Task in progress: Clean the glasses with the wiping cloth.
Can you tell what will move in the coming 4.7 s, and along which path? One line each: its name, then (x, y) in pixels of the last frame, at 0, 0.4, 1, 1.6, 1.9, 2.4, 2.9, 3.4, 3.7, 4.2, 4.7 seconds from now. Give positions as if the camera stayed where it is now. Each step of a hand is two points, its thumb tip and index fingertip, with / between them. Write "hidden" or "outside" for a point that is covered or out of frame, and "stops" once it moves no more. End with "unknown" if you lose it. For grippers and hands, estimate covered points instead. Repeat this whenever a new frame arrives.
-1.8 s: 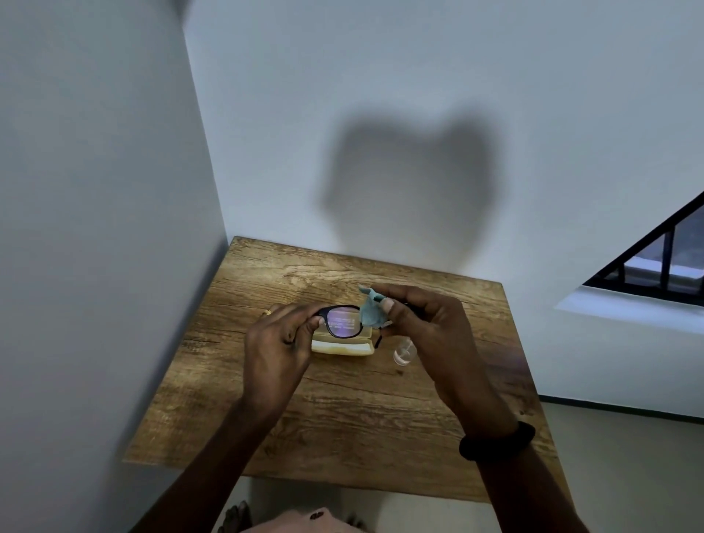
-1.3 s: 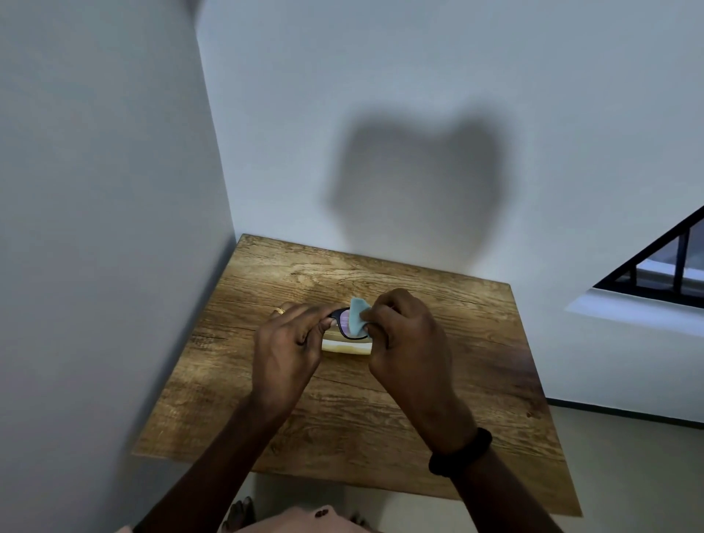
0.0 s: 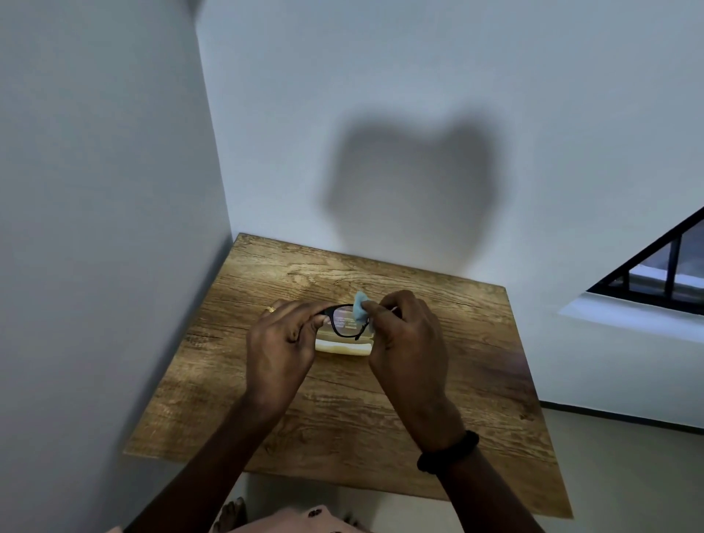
black-framed glasses: (363, 318) (362, 309) (364, 314) (367, 308) (360, 308) (352, 305) (350, 309) (352, 315) (359, 314) stops
light blue wiping cloth: (361, 308) (352, 327) (358, 318) (337, 327) (358, 309) (383, 292) (394, 307) (374, 327) (385, 307) (392, 318) (360, 307)
left hand: (319, 314)/(326, 301) (314, 308)/(318, 295) (318, 314)/(322, 298) (315, 317)/(319, 298) (315, 315)/(316, 298) (305, 312)/(302, 293) (301, 314)/(298, 298) (305, 315)/(304, 297) (311, 315)/(311, 298) stops
right hand: (379, 323)/(369, 300) (374, 348)/(358, 321) (376, 339)/(363, 311) (361, 344)/(340, 326) (377, 326)/(362, 304) (397, 308)/(384, 288) (406, 320)/(394, 303) (386, 345)/(370, 326) (396, 319)/(384, 305) (403, 329)/(391, 316) (370, 323)/(358, 302)

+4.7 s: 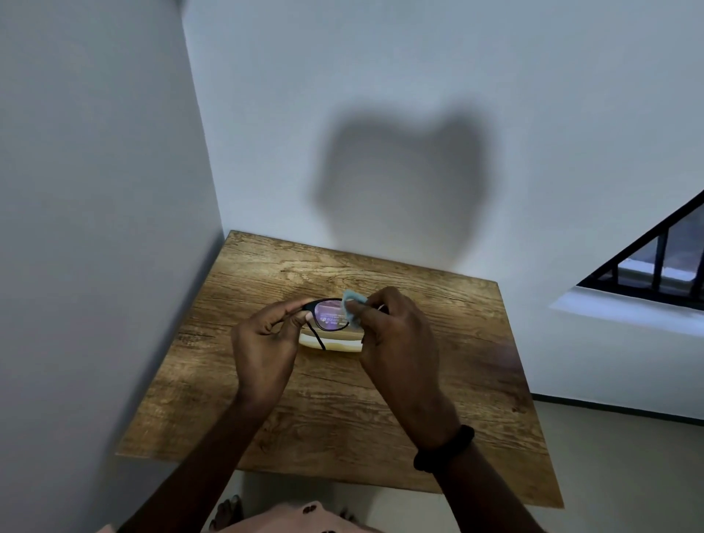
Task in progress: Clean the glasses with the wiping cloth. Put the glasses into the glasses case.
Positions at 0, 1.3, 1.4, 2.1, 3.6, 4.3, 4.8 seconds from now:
black-framed glasses: (352, 313) (352, 315) (354, 317) (345, 329) (347, 332) (334, 334) (333, 340)
light blue wiping cloth: (353, 306) (371, 387) (376, 387) stops
left hand: (307, 312)/(308, 295) (301, 314)/(304, 296) (302, 313)/(307, 298) (302, 319)/(303, 305) (306, 326)/(307, 313) (302, 332)/(303, 319) (300, 331)/(305, 324)
right hand: (363, 321)/(351, 300) (374, 401)/(371, 385) (384, 391)/(380, 373) (399, 337)/(390, 325) (391, 340)/(384, 328) (372, 339)/(367, 329) (370, 346)/(364, 336)

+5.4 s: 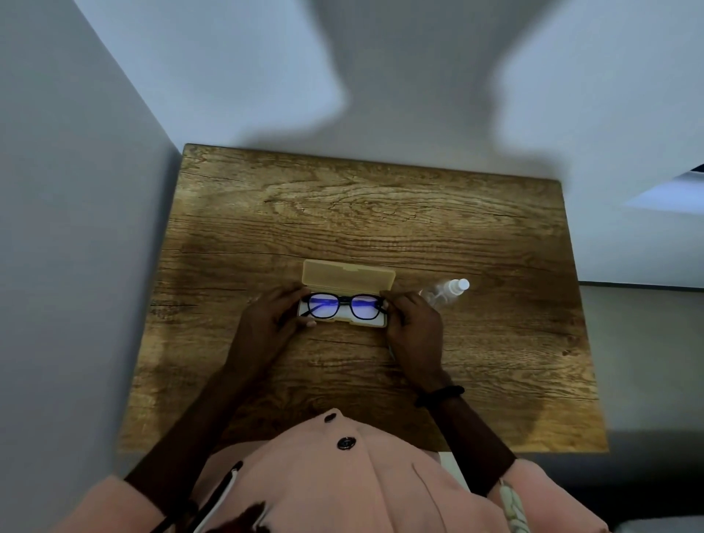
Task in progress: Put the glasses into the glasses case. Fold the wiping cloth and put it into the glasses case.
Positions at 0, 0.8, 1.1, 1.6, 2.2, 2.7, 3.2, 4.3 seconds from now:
black-framed glasses: (344, 306) (322, 301) stops
light blue wiping cloth: (400, 349) (400, 349) (400, 349) (400, 349) (395, 354) (389, 354) (399, 386) (392, 381)
translucent yellow glasses case: (345, 295) (322, 288) stops
left hand: (309, 319)/(307, 289) (289, 314)/(283, 284) (286, 315)/(280, 281) (341, 335)/(342, 313) (395, 368)/(397, 344) (352, 355)/(364, 344) (402, 388)/(402, 372) (394, 386)/(395, 359)
right hand: (389, 307)/(382, 296) (375, 305)/(371, 287) (419, 323)/(411, 306) (430, 366)/(427, 341) (410, 361)/(406, 354) (430, 366)/(416, 360) (426, 389)/(409, 388) (435, 366)/(425, 372)

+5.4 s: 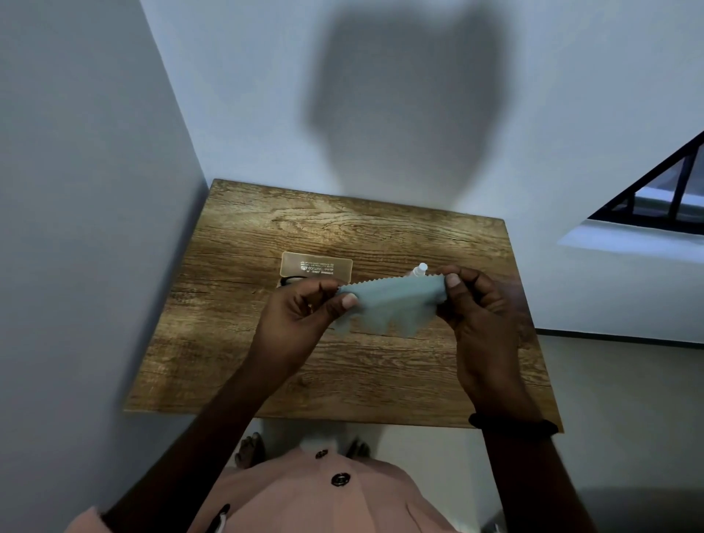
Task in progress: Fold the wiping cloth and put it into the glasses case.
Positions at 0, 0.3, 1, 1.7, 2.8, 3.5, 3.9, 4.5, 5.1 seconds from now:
light blue wiping cloth: (391, 303) (386, 315) (369, 346) (342, 350) (343, 364) stops
left hand: (350, 299)/(356, 289) (334, 308)/(337, 295) (319, 340)/(318, 326) (305, 320)/(313, 313) (308, 382)/(309, 378) (308, 349)/(308, 345) (312, 348)/(308, 336) (321, 373)/(306, 334) (307, 356)/(304, 340)
right hand: (450, 277)/(442, 269) (453, 291)/(449, 282) (431, 326)/(424, 321) (386, 318)/(382, 317) (390, 373)/(387, 366) (380, 351)/(379, 347) (387, 348)/(388, 337) (381, 369)/(395, 345) (372, 367)/(379, 351)

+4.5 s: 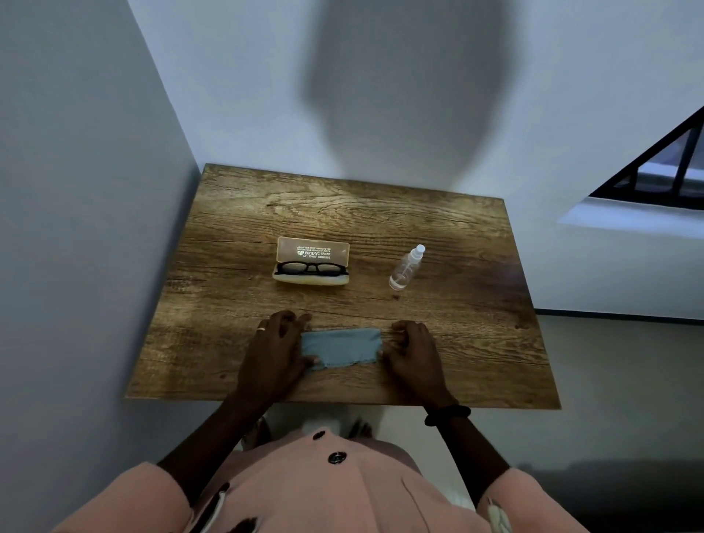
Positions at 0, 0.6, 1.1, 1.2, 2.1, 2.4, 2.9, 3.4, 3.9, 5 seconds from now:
light blue wiping cloth: (341, 347) (340, 348) (346, 345) (345, 345) (364, 346) (369, 349) (367, 345) (366, 349) (368, 355) (364, 342)
left hand: (320, 357)/(304, 319) (305, 340)/(302, 325) (307, 334)/(304, 329) (308, 334)/(304, 329) (364, 317)/(361, 318) (380, 316)/(370, 320) (352, 331)/(348, 326) (344, 337)/(348, 333) (346, 362)/(349, 354) (346, 344)/(345, 339)
right hand: (380, 351)/(394, 328) (371, 350)/(378, 334) (307, 387)/(314, 369) (306, 388)/(314, 371) (368, 354)/(364, 357) (389, 355)/(384, 356) (380, 328)/(380, 314) (387, 344)/(383, 340) (392, 358)/(385, 361) (378, 348)/(381, 342)

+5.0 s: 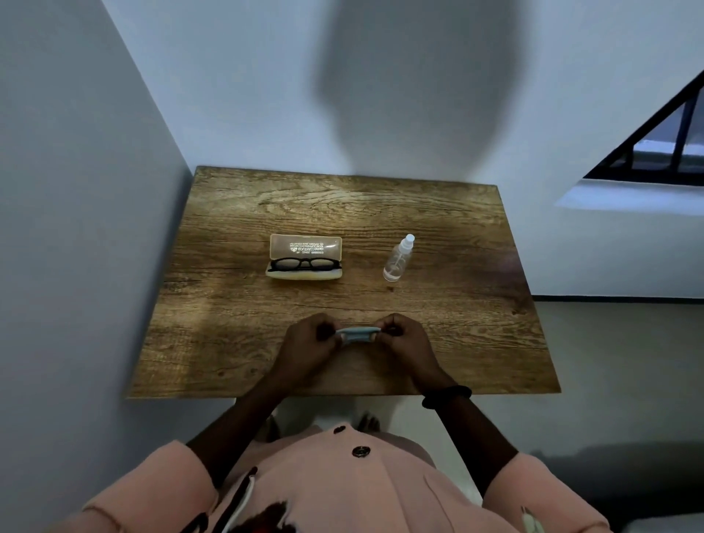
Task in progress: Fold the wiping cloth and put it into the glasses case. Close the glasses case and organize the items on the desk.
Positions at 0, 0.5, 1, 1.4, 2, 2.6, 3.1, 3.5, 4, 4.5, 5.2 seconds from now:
light blue wiping cloth: (359, 333) (313, 263) (304, 252) (304, 259) (304, 265) (304, 265) hidden hidden hidden hidden hidden
translucent yellow glasses case: (305, 257) (305, 257) (305, 257) (305, 257) (305, 257) (304, 263) (305, 266) (305, 266) (304, 266) (309, 275) (310, 274)
small clear spray bottle: (398, 258) (398, 258) (398, 258) (398, 258) (398, 258) (398, 258) (398, 258) (398, 258) (398, 258) (398, 258) (370, 250)
left hand: (341, 336)/(340, 331) (293, 260)/(287, 256) (290, 246)/(283, 247) (289, 256)/(285, 255) (296, 293)/(266, 228) (286, 285)/(266, 240) (283, 276)/(275, 257) (281, 276)/(274, 255) (282, 277)/(274, 259) (279, 292)/(279, 264) (284, 289)/(281, 261)
right hand: (373, 338)/(376, 333) (333, 264)/(336, 259) (321, 252)/(325, 250) (318, 264)/(321, 260) (317, 268)/(323, 263) (313, 288)/(347, 232) (328, 282)/(329, 257) (332, 280)/(331, 256) (328, 279)/(332, 255) (383, 256)/(440, 230) (351, 258)/(364, 248)

